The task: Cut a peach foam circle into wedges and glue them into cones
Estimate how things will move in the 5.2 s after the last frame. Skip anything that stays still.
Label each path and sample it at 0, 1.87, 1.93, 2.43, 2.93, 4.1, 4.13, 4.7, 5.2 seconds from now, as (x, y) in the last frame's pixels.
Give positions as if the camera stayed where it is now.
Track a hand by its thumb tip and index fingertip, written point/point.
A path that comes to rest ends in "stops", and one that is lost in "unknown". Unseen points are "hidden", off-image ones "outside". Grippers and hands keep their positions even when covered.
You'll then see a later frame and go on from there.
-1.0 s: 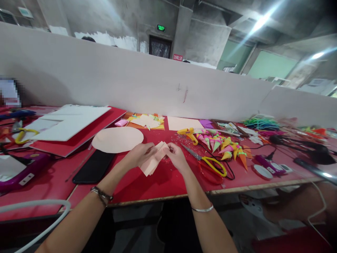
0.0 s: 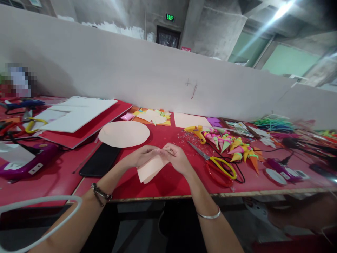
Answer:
stack of peach foam pieces: (152, 167) (141, 158) (143, 159) (149, 168) (150, 165) (153, 171) (153, 172) (152, 175) (151, 170)
small peach foam scrap: hidden (184, 144) (180, 144) (156, 126) (158, 120) hidden hidden hidden hidden
left hand: (162, 153)/(157, 160) (150, 141)/(145, 153) (151, 142)/(146, 152) (154, 149)/(145, 158) (149, 151)/(146, 158) (154, 159)/(141, 162) (154, 161)/(142, 163) (154, 156)/(142, 163) (152, 148)/(144, 160)
right hand: (162, 151)/(163, 156) (188, 136)/(188, 144) (183, 137)/(183, 144) (157, 123)/(156, 125) (157, 114)/(158, 113) (162, 161)/(165, 163) (161, 162)/(165, 164) (156, 161)/(163, 167) (157, 158)/(161, 167)

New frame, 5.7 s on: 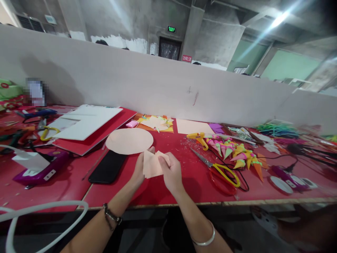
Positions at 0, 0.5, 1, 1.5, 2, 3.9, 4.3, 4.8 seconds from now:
stack of peach foam pieces: (153, 164) (159, 161) (157, 167) (156, 170) (161, 173) (167, 159) (184, 155) (163, 160)
right hand: (161, 157)/(162, 163) (164, 155)/(165, 160) (161, 160)/(163, 164) (159, 162)/(163, 170) (164, 161)/(163, 168) (169, 157)/(173, 159) (184, 154)/(187, 154) (166, 159)/(169, 161)

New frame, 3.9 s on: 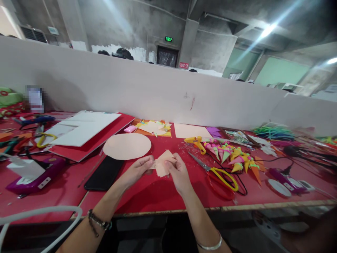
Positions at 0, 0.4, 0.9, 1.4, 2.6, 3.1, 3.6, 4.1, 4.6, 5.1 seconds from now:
stack of peach foam pieces: (164, 164) (181, 159) (160, 165) (162, 160) hidden (151, 127) stops
peach foam circle: (127, 146) (127, 146) (127, 146) (127, 146) (127, 146) (127, 146) (129, 141) (158, 184) (156, 188) (166, 188)
left hand: (153, 159)/(150, 167) (156, 158)/(151, 168) (160, 165)/(164, 164) (160, 164)/(154, 173) (156, 173)/(155, 177) (159, 180)/(158, 184) (160, 178)/(163, 183) (139, 191)/(150, 174) (144, 216)/(154, 195) (148, 209)/(150, 185)
right hand: (166, 161)/(169, 163) (181, 158)/(184, 158) (163, 163)/(166, 165) (164, 163)/(166, 158) unknown

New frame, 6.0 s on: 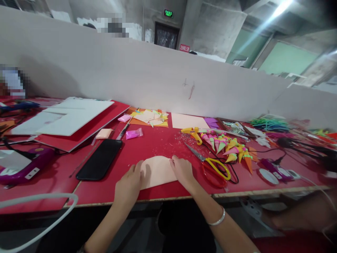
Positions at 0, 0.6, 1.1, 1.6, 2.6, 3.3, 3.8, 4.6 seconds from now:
left hand: (139, 172)/(141, 163) (168, 207)/(173, 180) (125, 219)/(138, 189) (119, 220)/(136, 191) (125, 185)/(131, 185) (145, 150)/(143, 154) (137, 147)/(138, 150) (146, 160)/(147, 163)
right hand: (172, 161)/(174, 161) (173, 160)/(175, 160) (174, 160)/(174, 158) (157, 211)/(156, 188) (140, 189)/(135, 178) (172, 157)/(170, 160) (182, 152)/(182, 156) (154, 160)/(152, 163)

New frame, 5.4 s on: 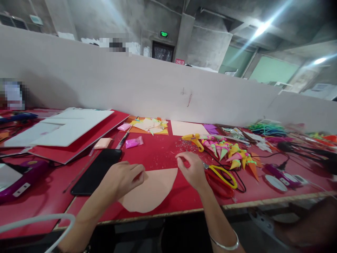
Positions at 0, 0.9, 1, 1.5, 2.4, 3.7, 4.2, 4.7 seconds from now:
peach foam circle: (151, 189) (165, 167) (165, 164) (154, 157) (150, 172) (144, 200) (145, 195) (152, 184)
left hand: (140, 171)/(137, 176) (146, 163)/(149, 155) (145, 161)/(147, 154) (147, 161)/(146, 168) unknown
right hand: (178, 161)/(174, 161) (178, 157)/(176, 160) (181, 156)/(179, 158) (173, 159)/(175, 156) (175, 161)/(173, 165) (161, 167)/(167, 179) (171, 161)/(175, 172) (178, 161)/(177, 167)

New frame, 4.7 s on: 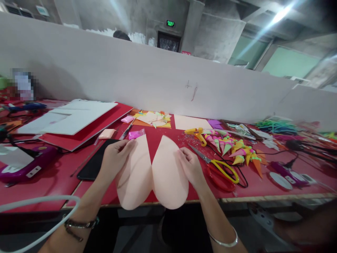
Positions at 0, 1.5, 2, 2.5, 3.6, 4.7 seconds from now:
peach foam circle: (153, 173) (156, 150) (156, 157) (186, 145) (149, 154) (150, 156)
peach foam half circle: hidden hidden hidden (133, 143) (134, 153) hidden
left hand: (133, 142)/(132, 150) (128, 142)/(126, 153) unknown
right hand: (179, 152)/(178, 159) (188, 147)/(187, 154) (185, 148)/(184, 155) (200, 145)/(197, 145) (166, 165)/(154, 150) (155, 163)/(149, 151)

